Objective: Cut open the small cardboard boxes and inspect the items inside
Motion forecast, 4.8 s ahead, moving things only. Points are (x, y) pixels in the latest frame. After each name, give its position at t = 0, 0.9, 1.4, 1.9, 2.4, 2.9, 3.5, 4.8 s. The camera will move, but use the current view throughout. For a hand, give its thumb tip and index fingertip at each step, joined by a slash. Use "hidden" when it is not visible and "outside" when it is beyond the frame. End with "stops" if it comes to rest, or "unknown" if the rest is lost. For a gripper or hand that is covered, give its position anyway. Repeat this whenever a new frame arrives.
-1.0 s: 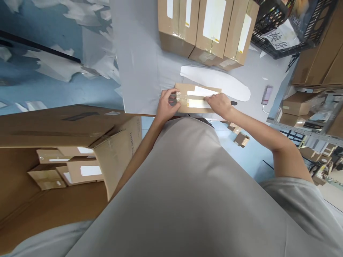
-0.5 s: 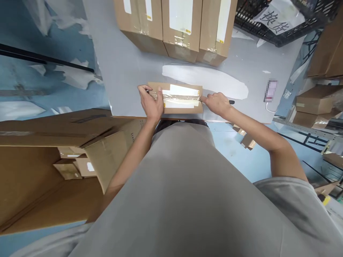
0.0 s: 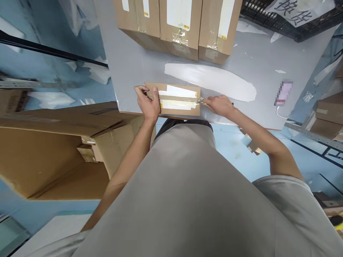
small taped cardboard box: (176, 100) (172, 103) (173, 99) (174, 103) (168, 101) (167, 101) (168, 102) (171, 102)
black and yellow utility knife: (215, 103) (205, 113) (197, 109) (199, 116) (154, 112) (152, 113) (153, 115) (163, 126)
left hand: (154, 87)/(147, 91) (142, 84)/(139, 88) (149, 86)/(154, 95) (155, 88)/(157, 83) (152, 94)/(152, 88) (151, 93)/(152, 89) (152, 92)/(153, 90) (149, 89)/(151, 90)
right hand: (206, 104)/(205, 103) (200, 110)/(199, 109) (192, 97)/(194, 98) (194, 105)/(198, 100) (148, 114)/(153, 109) (147, 113)/(153, 111) (151, 118)/(159, 113) (162, 128)/(166, 128)

